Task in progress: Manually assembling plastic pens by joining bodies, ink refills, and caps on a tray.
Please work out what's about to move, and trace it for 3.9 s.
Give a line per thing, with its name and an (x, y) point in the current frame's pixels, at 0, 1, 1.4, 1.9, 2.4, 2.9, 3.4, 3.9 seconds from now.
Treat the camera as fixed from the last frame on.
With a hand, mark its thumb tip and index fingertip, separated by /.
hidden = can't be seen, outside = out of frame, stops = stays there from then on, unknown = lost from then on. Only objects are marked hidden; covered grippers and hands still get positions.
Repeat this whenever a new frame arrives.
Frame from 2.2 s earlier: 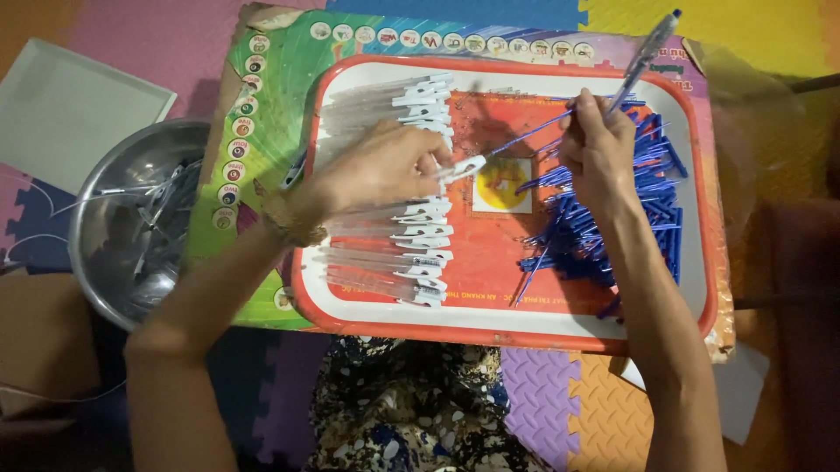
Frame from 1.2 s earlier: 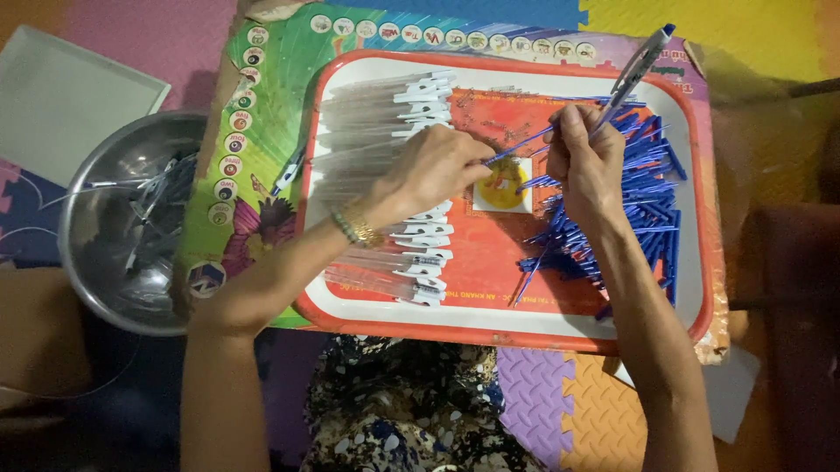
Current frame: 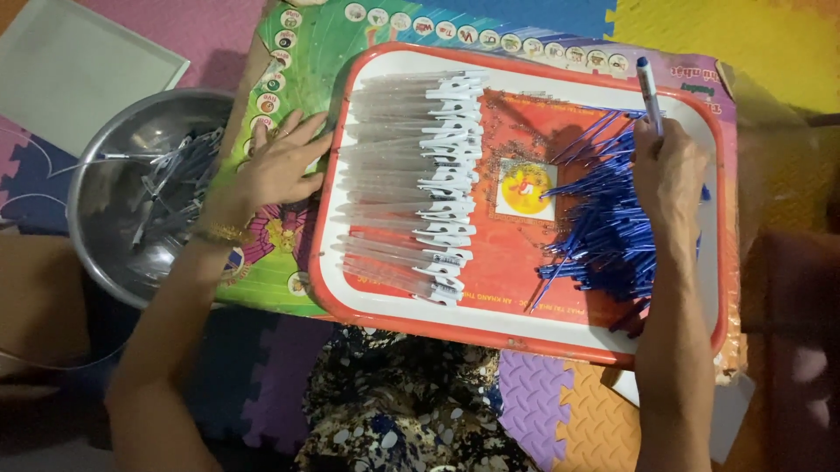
white and blue pen used as a tool: (651, 105) (641, 109) (630, 105) (509, 148) (448, 128) (660, 156) (624, 174) (583, 212)
clear pen barrel with white clip: hidden (315, 116) (292, 111) (307, 82) (387, 103) (473, 166) (489, 181) (484, 186)
left hand: (323, 179)/(338, 134) (311, 152)/(322, 130) (263, 139)/(260, 124) (258, 75)/(262, 65) (432, 123)/(405, 44) (471, 156)/(479, 123) (494, 186)/(503, 146) (495, 188)/(497, 149)
right hand: (642, 126)/(642, 142) (640, 127)/(635, 129) (605, 125)/(592, 126) (503, 153)/(492, 110) (455, 178)/(459, 185) (571, 136)/(533, 168) (519, 167)/(532, 162) (494, 176)/(497, 178)

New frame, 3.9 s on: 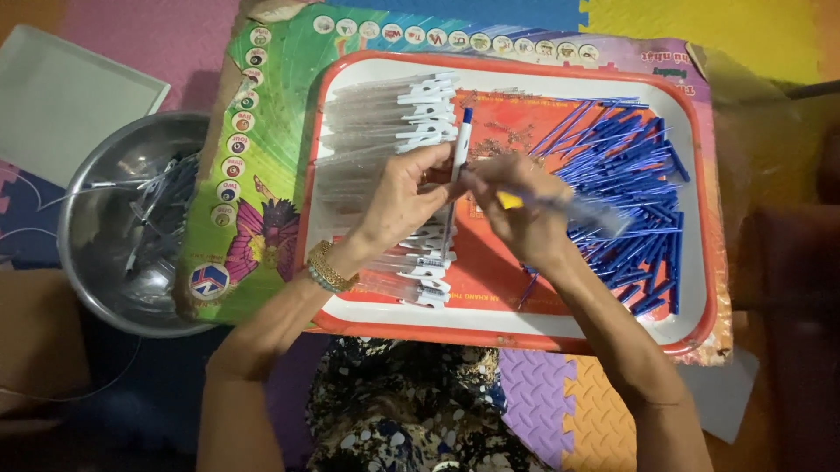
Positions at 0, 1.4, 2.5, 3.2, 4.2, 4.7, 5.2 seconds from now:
white and blue pen used as a tool: (558, 206) (693, 98) (633, 81) (576, 105) (710, 156) (761, 164) (724, 166)
red and white tray: (508, 202) (508, 202) (508, 202) (508, 202) (516, 211) (562, 217) (521, 215)
clear pen barrel with white clip: (455, 187) (448, 242) (416, 171) hidden hidden hidden hidden
blue ink refill: hidden (520, 156) (538, 145) (526, 150) hidden hidden hidden
clear pen barrel with white clip: hidden hidden hidden hidden hidden (326, 166) (275, 154)
clear pen barrel with white clip: hidden hidden hidden hidden hidden (281, 255) (242, 233)
left hand: (471, 188)/(471, 149) (468, 226)/(489, 170) (447, 161)/(448, 165) (380, 149)/(389, 142) (298, 152)/(292, 117) (355, 198)/(337, 153) (293, 180)/(286, 147)
right hand: (468, 177)/(471, 179) (632, 143)/(629, 140) (591, 109)/(578, 123) (560, 131)/(558, 106) (705, 183)/(708, 175) (755, 189)/(757, 194) (714, 191)/(721, 195)

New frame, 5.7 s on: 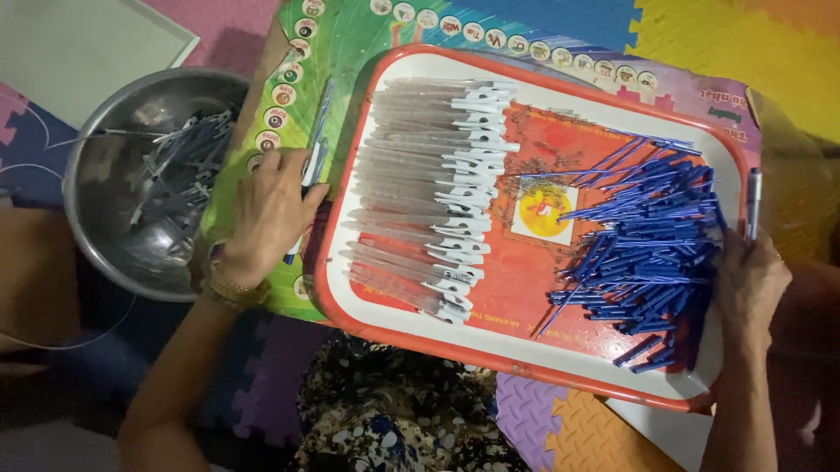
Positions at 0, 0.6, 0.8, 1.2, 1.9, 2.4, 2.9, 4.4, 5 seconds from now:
white and blue pen used as a tool: (752, 212) (593, 149) (567, 148) (729, 161) (609, 114) (655, 195) (641, 212) (739, 111) (574, 150)
clear pen barrel with white clip: (316, 131) (318, 152) (299, 182) (376, 195) (503, 243) (495, 216) (500, 216) (481, 159) (491, 154)
clear pen barrel with white clip: (306, 203) (345, 149) stops
left hand: (319, 188)/(305, 155) (302, 184)/(300, 163) (305, 181)/(300, 165) (376, 217)/(378, 194) (505, 259)/(510, 199) (510, 223)/(516, 194) (517, 226)/(518, 195) (508, 152)/(510, 156) (504, 149)/(504, 162)
right hand: (734, 238)/(738, 242) (595, 172)/(606, 160) (579, 162)/(586, 157) (705, 179)/(693, 197) (545, 153)/(527, 149) (593, 174)/(566, 187) (538, 200)/(553, 194) (691, 142)/(686, 144) (554, 180)/(568, 157)

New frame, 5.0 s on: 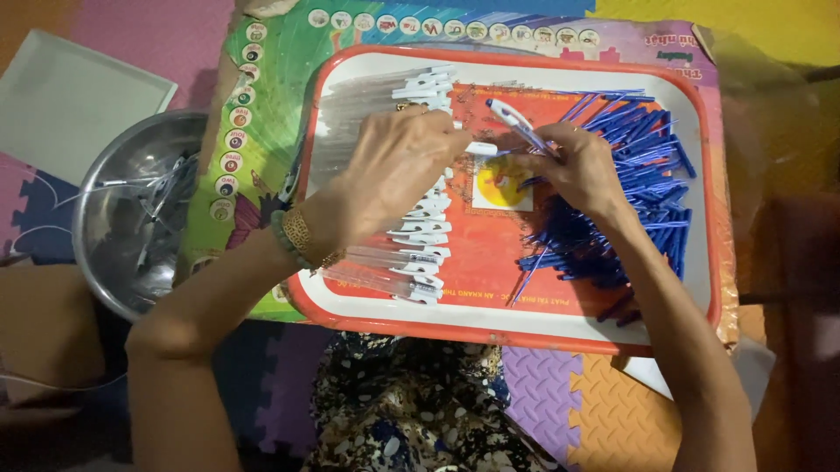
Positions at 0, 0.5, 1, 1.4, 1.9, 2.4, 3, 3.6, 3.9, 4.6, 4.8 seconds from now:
white and blue pen used as a tool: (525, 131) (495, 142) (494, 147) (496, 148) (514, 142) (615, 126) (726, 99) (686, 91) (464, 181) (582, 154) (572, 166)
clear pen barrel with white clip: (433, 148) (384, 196) hidden hidden hidden hidden hidden hidden hidden hidden hidden
blue ink refill: (538, 157) (495, 166) (494, 166) (506, 162) (522, 155) hidden hidden hidden hidden hidden hidden
clear pen barrel with white clip: (291, 168) (291, 168) (291, 168) (291, 168) (291, 168) (291, 168) (284, 153) (241, 126) (378, 160) (430, 183) (436, 190)
left hand: (445, 141)/(448, 154) (394, 198)/(410, 187) (423, 181)/(434, 178) (461, 167)/(463, 173) (472, 160)/(476, 153) (450, 123)/(459, 129) (282, 185)/(273, 158) (218, 136)/(215, 123) (377, 171)/(369, 147) (448, 186)/(447, 126) (448, 194)/(454, 143)
right hand: (510, 164)/(521, 139) (504, 169)/(507, 152) (504, 173)/(509, 154) (503, 174)/(512, 155) (521, 168)/(531, 149) (624, 147)/(629, 135) (715, 85)/(672, 107) (622, 109)/(602, 115) (449, 181)/(436, 140) (503, 154)/(516, 157) (476, 174)/(499, 165)

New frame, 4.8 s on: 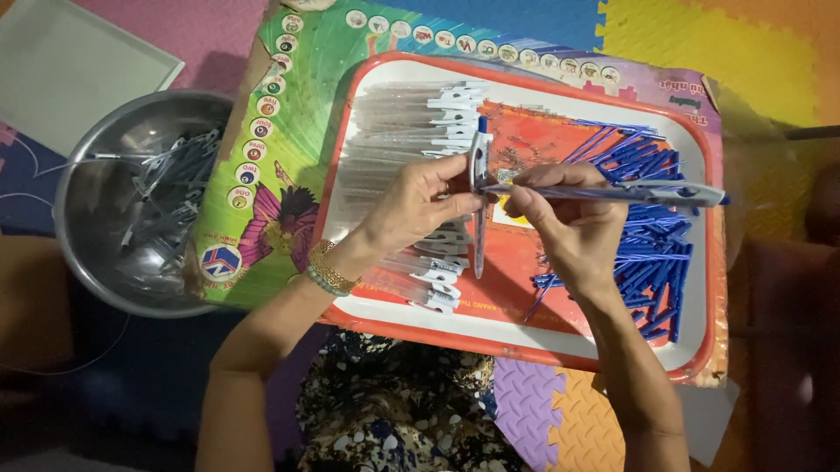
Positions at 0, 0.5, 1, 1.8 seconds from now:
white and blue pen used as a tool: (610, 193) (610, 198) (520, 293) (717, 87)
clear pen barrel with white clip: (479, 201) (479, 205) (476, 200) (464, 261)
left hand: (479, 205)/(491, 156) (486, 216)/(495, 175) (481, 209)/(493, 179) (477, 262)/(521, 194)
right hand: (514, 189)/(537, 183) (512, 193)/(530, 188) (478, 218)/(473, 223) (658, 103)/(641, 123)

